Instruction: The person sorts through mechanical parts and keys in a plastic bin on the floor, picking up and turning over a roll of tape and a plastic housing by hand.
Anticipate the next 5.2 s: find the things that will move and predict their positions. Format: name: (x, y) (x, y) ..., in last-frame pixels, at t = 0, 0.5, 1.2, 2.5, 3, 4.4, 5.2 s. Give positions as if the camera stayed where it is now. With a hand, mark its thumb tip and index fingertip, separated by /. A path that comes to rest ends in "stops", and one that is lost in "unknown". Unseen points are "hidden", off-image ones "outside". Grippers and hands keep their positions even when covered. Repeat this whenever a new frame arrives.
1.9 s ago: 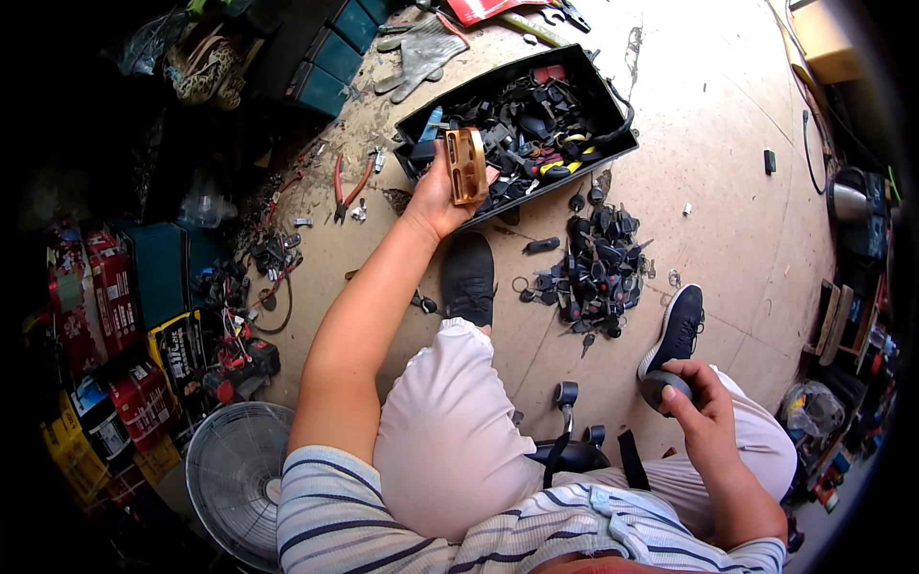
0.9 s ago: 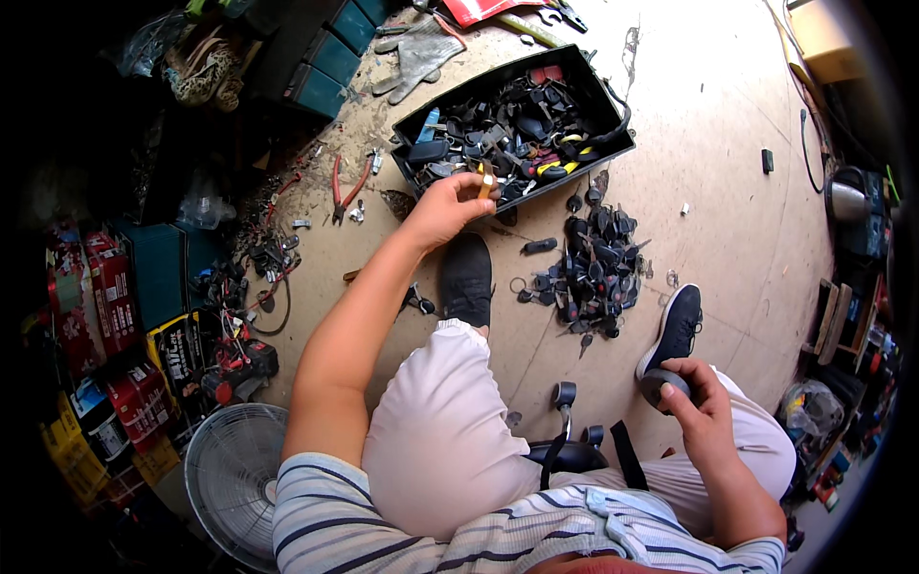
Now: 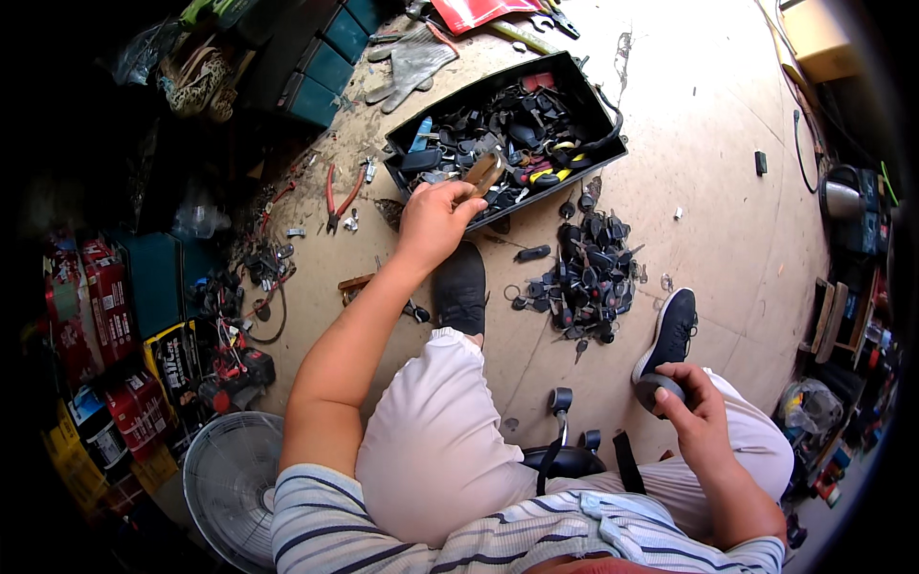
dark tape-like ring: (658, 392) (659, 391) (659, 392) (664, 391) (686, 354) (682, 378) (678, 378)
gold metal frame: (481, 177) (456, 171) (454, 177) (445, 162) stops
black and silver key fob: (523, 135) (523, 135) (523, 135) (551, 183) (635, 301) hidden hidden
yellow utility knife: (554, 177) (554, 177) (554, 177) (554, 177) (554, 177) (558, 174) (497, 160)
left hand: (479, 206)/(474, 197) (449, 171)/(440, 172) (433, 171)/(429, 166) (533, 161)/(543, 160) (626, 287)/(634, 269) (557, 197)/(553, 191) (462, 152)/(463, 144)
right hand: (661, 393)/(660, 379) (662, 392)/(661, 379) (661, 392)/(660, 379) (666, 395)/(664, 376) (698, 361)/(693, 336) (694, 382)/(692, 358) (689, 381)/(686, 359)

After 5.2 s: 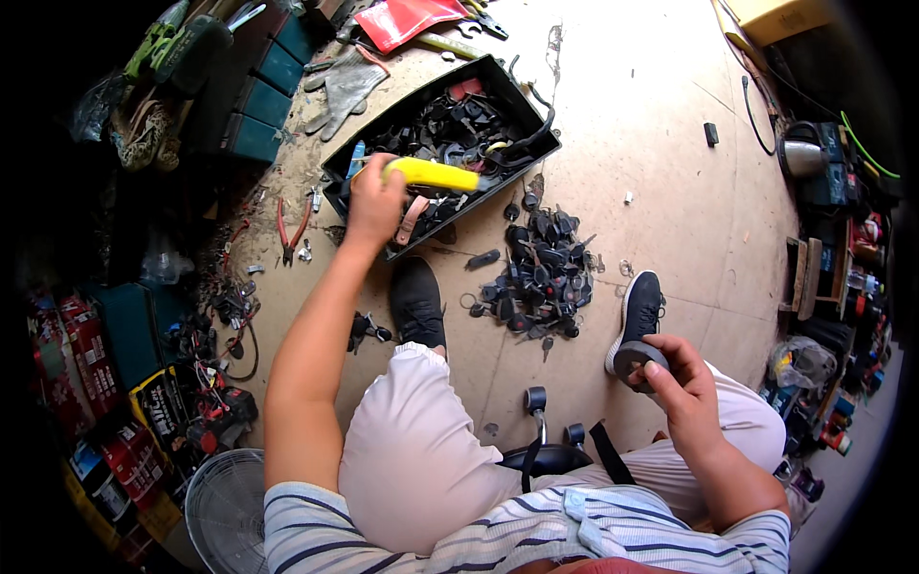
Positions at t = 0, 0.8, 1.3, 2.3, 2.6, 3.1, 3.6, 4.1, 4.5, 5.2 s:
yellow utility knife: (434, 174) (418, 153) stops
silver speedometer housing with cable: (527, 146) (524, 133) (504, 123) (436, 156) (419, 150) (373, 186) (393, 186) (364, 174) stops
left hand: (395, 171)/(397, 163) (497, 153)/(495, 144) (405, 111)/(415, 106) (409, 148)/(393, 151) (388, 141)/(376, 143) (327, 174)/(308, 143) (396, 169)/(381, 136) (487, 115)/(480, 84) (482, 158)/(475, 150) (462, 168)/(475, 170)

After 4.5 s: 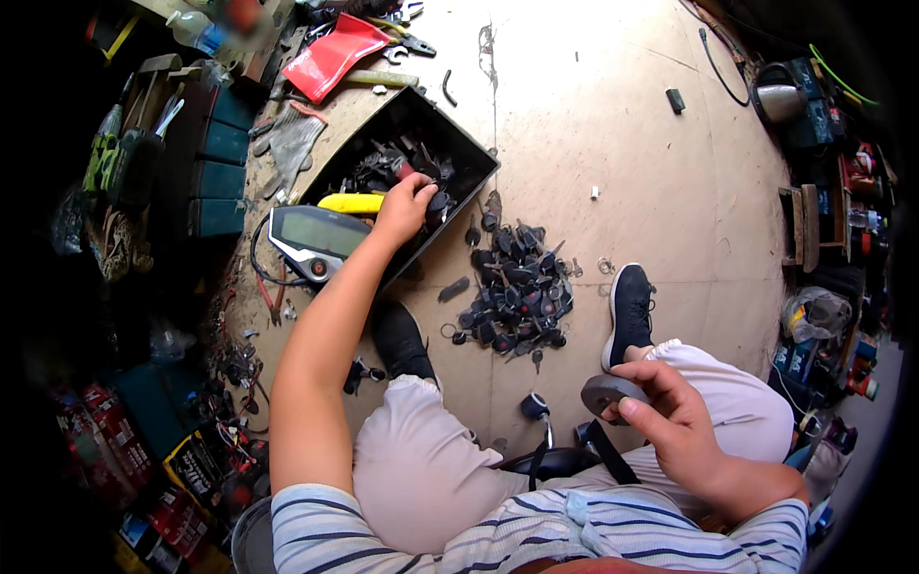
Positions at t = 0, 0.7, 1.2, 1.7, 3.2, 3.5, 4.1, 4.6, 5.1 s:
dark tape-like ring: (613, 396) (600, 405) (660, 432) (670, 440) (715, 491) (685, 492) (682, 424) (636, 442) (697, 420)
keys with tan strap: (437, 202) (427, 234) (494, 410) (543, 447) (442, 173) stops
pair of black-headed keys: hidden hidden hidden hidden (395, 162) (387, 228) (578, 436) (538, 386) (475, 321)
left hand: (435, 187)/(429, 179) (396, 222)/(410, 221) (442, 347)/(487, 344) (538, 428)/(531, 399) (400, 173)/(395, 166) (374, 219)/(380, 208) (582, 434)/(579, 414) (520, 364)/(523, 355) (469, 320)/(456, 309)
right hand: (627, 404)/(616, 376) (616, 408)/(603, 376) (681, 412)/(656, 396) (689, 416)/(670, 409) (733, 491)/(711, 466) (696, 492)/(677, 463) (707, 405)/(691, 376) (646, 428)/(632, 401) (724, 404)/(706, 372)

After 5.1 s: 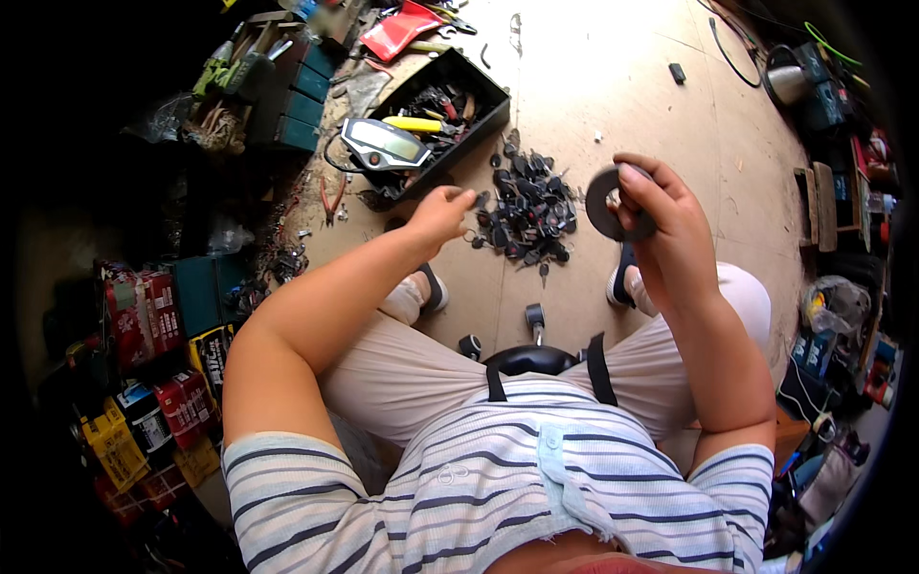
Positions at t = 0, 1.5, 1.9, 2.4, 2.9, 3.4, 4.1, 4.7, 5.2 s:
dark tape-like ring: (619, 202) (621, 207) (640, 189) (604, 199) (618, 194) (604, 202) (620, 189) (627, 179) (599, 209)
key bunch with maroon strap: hidden (497, 163) (521, 181) (535, 209) (514, 211) (534, 227) (535, 230) (536, 237) (527, 212)
left hand: (474, 194)/(469, 196) (486, 165)/(506, 142) (524, 198)/(536, 166) (542, 201)/(551, 192) (526, 210)/(530, 193) (548, 225)/(555, 214) (550, 238)/(551, 228) (547, 232)/(549, 227) (524, 191)/(535, 197)
right hand: (628, 172)/(616, 163) (627, 182)/(613, 169) (653, 163)/(638, 148) (604, 171)/(596, 161) (615, 169)/(611, 159) (598, 179)/(591, 167) (616, 166)/(607, 155) (623, 157)/(617, 145) (594, 187)/(590, 172)

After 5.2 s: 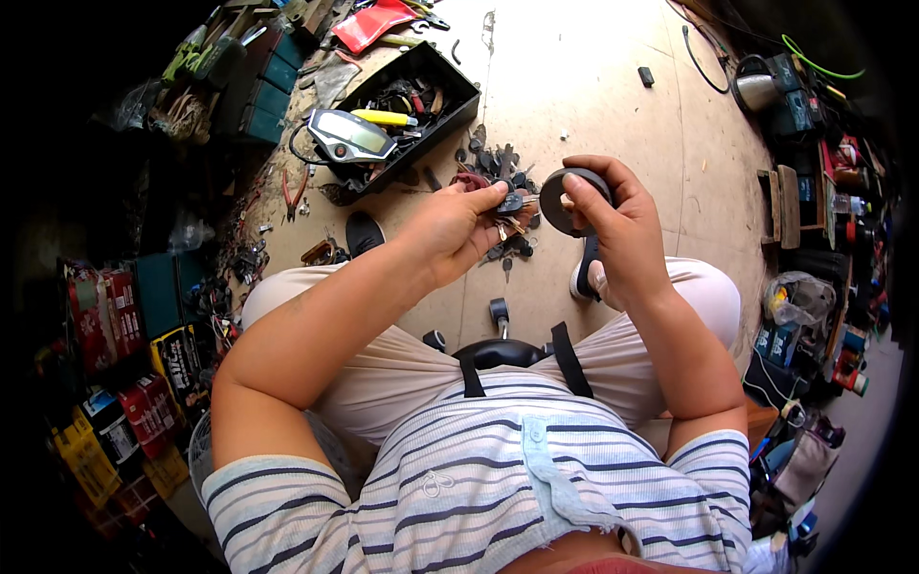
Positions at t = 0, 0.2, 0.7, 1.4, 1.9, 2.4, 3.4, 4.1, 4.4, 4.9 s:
dark tape-like ring: (574, 201) (591, 187) (573, 215) (587, 238) (593, 236) (592, 237) (595, 242) (616, 221) (612, 235) (575, 276)
key bunch with maroon strap: (500, 204) (492, 199) (486, 183) (506, 189) (535, 188) (529, 193) (554, 209) (537, 229) (532, 248) (515, 248)
left hand: (498, 183)/(508, 189) (484, 178)/(499, 185) (479, 164)/(486, 164) (524, 203)/(522, 170) (517, 193)/(498, 174) (524, 213)/(516, 176) (545, 217)/(546, 211) (518, 230)/(526, 226) (523, 243)/(526, 246) (525, 267)/(513, 248)
right hand: (571, 179)/(566, 165) (587, 169)/(583, 155) (574, 190)/(569, 186) (557, 204)/(550, 186) (579, 181)/(570, 177) (577, 182)/(572, 180) (587, 187)/(577, 196) (594, 201)/(593, 179) (575, 236)/(586, 218) (547, 270)/(563, 265)

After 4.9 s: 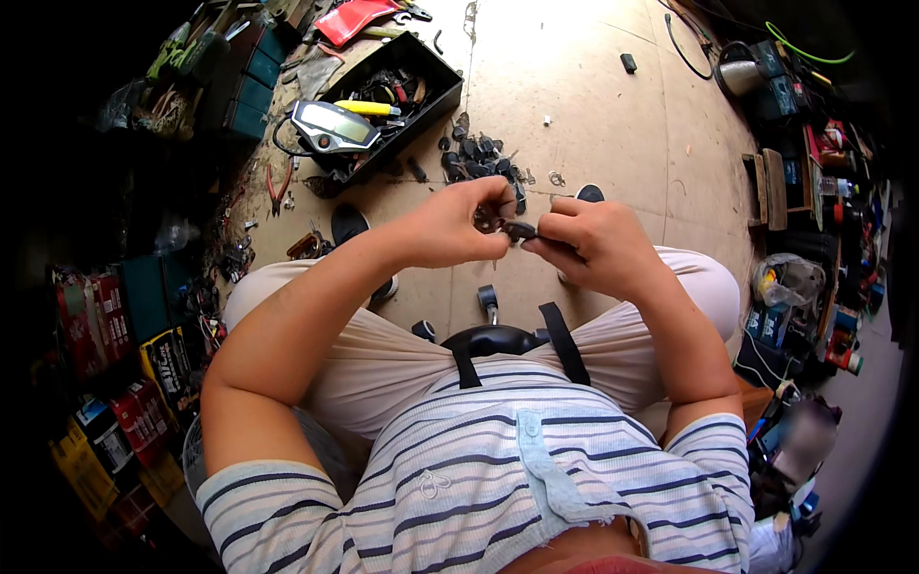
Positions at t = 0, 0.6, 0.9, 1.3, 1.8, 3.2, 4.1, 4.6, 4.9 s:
dark tape-like ring: (566, 253) (577, 256) (573, 256) (576, 258) (579, 262) (569, 249) (579, 228) (570, 238) (568, 238)
key bunch with maroon strap: (504, 227) (529, 212) (529, 211) (535, 201) (536, 191) (538, 190) (520, 225) (514, 213) (513, 216)
left hand: (515, 245)/(501, 227) (520, 216)/(524, 204) (513, 215)/(516, 199) (518, 205)/(520, 192) (515, 194)/(519, 184) (522, 198)/(531, 187) (524, 217)/(521, 207) (515, 206)/(509, 186) (511, 192)/(508, 184)
right hand: (537, 247)/(552, 243) (553, 223)/(576, 249) (549, 226)/(567, 247) (547, 226)/(561, 236) (555, 208)/(564, 237) (556, 195)/(546, 213) (545, 214)/(535, 196) (543, 215)/(539, 209) (540, 224)/(537, 213)

